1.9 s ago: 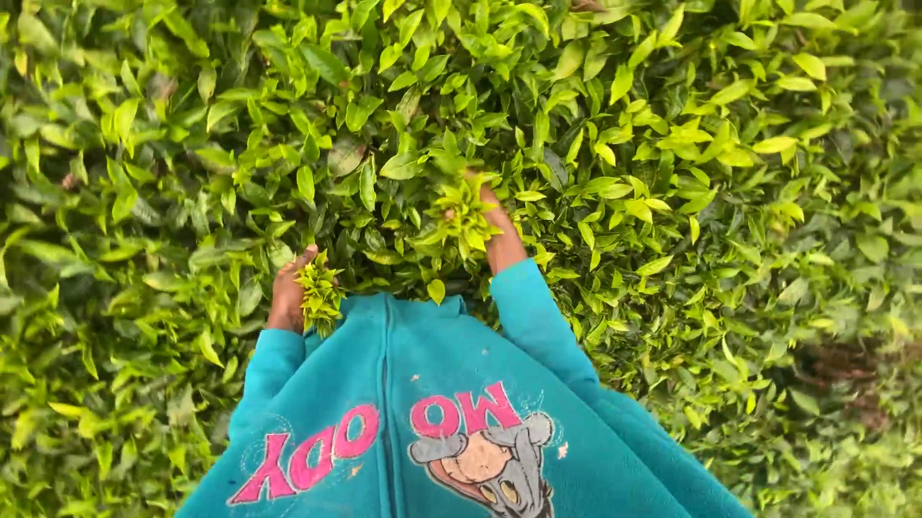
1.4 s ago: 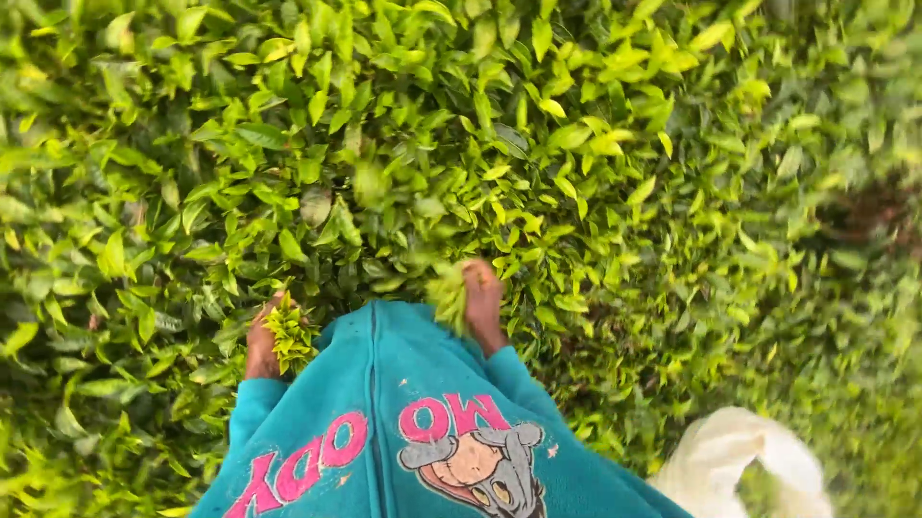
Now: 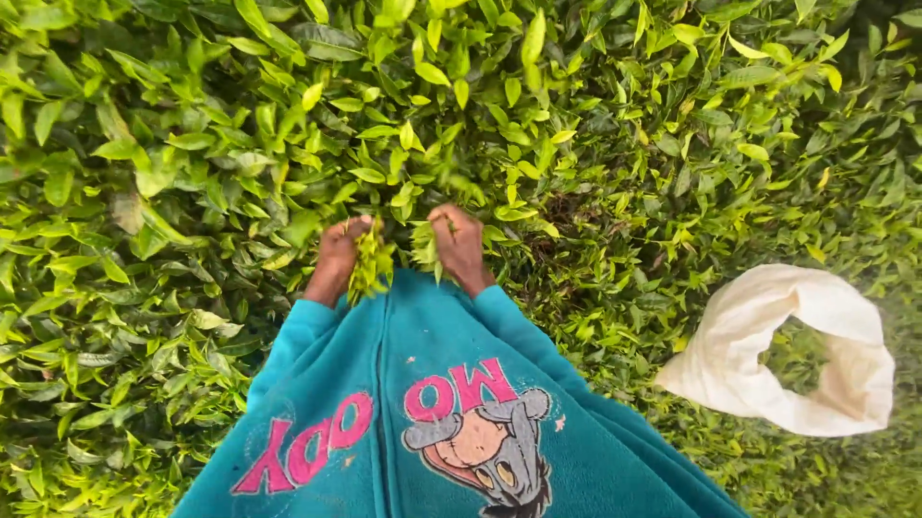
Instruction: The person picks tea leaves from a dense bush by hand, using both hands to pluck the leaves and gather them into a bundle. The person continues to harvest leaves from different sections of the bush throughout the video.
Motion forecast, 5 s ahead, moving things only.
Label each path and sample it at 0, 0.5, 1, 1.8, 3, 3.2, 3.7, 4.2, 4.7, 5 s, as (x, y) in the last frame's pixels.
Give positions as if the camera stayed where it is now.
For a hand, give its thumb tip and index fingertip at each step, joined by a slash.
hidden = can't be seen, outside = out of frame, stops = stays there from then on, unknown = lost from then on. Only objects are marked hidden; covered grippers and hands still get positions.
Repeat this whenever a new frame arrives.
bunch of plucked green tea leaves: (370, 262) (411, 232) (398, 252) (422, 252) (423, 261) (409, 264) (364, 324) (375, 319) (355, 316) (349, 303)
bunch of plucked green tea leaves: (426, 246) (483, 221) (476, 220) (453, 208) (450, 185) (449, 176) (448, 200) (424, 185) (420, 183) (401, 182)
left hand: (371, 220)/(377, 225) (404, 199)/(407, 203) (371, 209)/(384, 215) (408, 207)/(412, 211) (426, 229)/(428, 231) (380, 225)/(393, 233) (343, 280)/(339, 288) (361, 274)/(359, 261) (342, 273)/(342, 262) (341, 255)/(336, 244)
right hand: (438, 212)/(430, 222) (504, 188)/(500, 179) (472, 187)/(466, 191) (435, 167)/(437, 142) (448, 137)/(441, 144) (456, 118)/(459, 152) (450, 157)/(445, 169) (427, 140)/(418, 147) (420, 134)/(415, 145) (390, 145)/(386, 150)

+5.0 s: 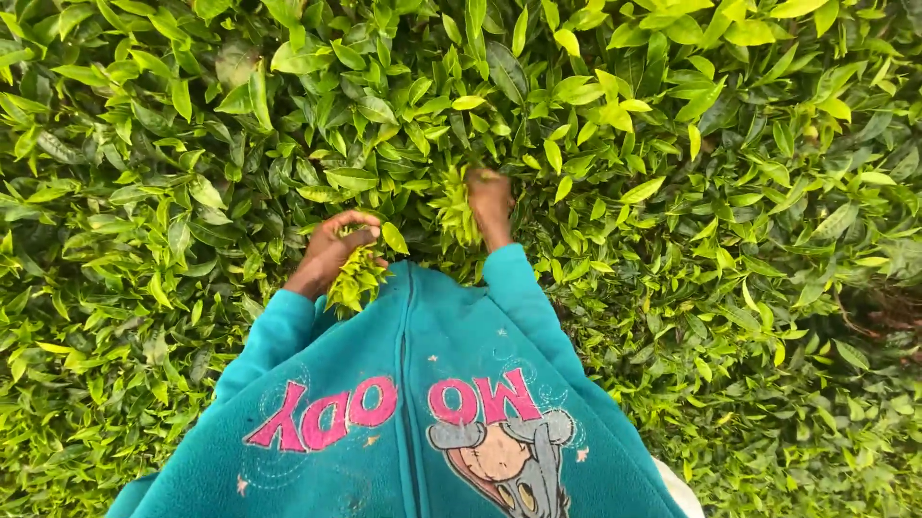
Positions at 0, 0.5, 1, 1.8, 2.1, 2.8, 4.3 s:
bunch of plucked green tea leaves: (357, 279) (341, 261) (345, 243) (304, 256) (315, 231) (393, 180) (357, 125)
bunch of plucked green tea leaves: (455, 207) (409, 206) (402, 211) (461, 173) (443, 212) (420, 216) (403, 150)
left hand: (384, 236)/(383, 223) (361, 218)/(359, 208) (356, 200)/(359, 190) (349, 222)/(346, 197) (353, 192)/(358, 183) (412, 128)/(408, 140) (362, 53)/(370, 88)
right hand: (470, 174)/(463, 175) (432, 181)/(422, 174) (421, 167)/(416, 161) (479, 132)/(476, 139) (477, 178)/(463, 178) (446, 183)/(447, 162) (431, 102)/(419, 119)

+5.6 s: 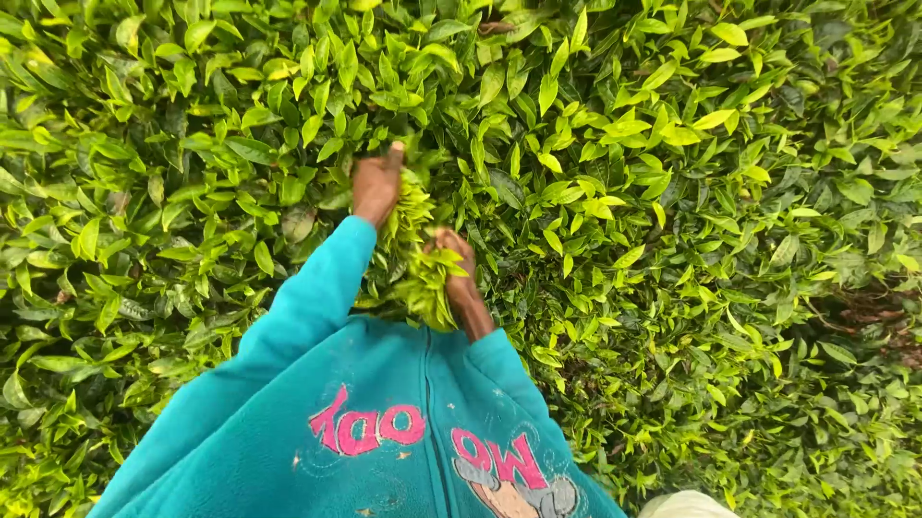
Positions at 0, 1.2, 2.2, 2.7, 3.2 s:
bunch of plucked green tea leaves: (408, 213) (372, 190) (407, 228) (392, 168) (394, 181)
bunch of plucked green tea leaves: (429, 282) (468, 308) (477, 315) (469, 300) (483, 307)
left hand: (397, 151)/(406, 179) (342, 149)/(357, 147) (382, 181)/(383, 199) (362, 91)/(387, 121) (362, 152)/(369, 161)
right hand: (440, 233)/(429, 240) (477, 263)/(483, 276) (495, 275)/(498, 287) (481, 258)/(486, 270) (503, 269)/(506, 279)

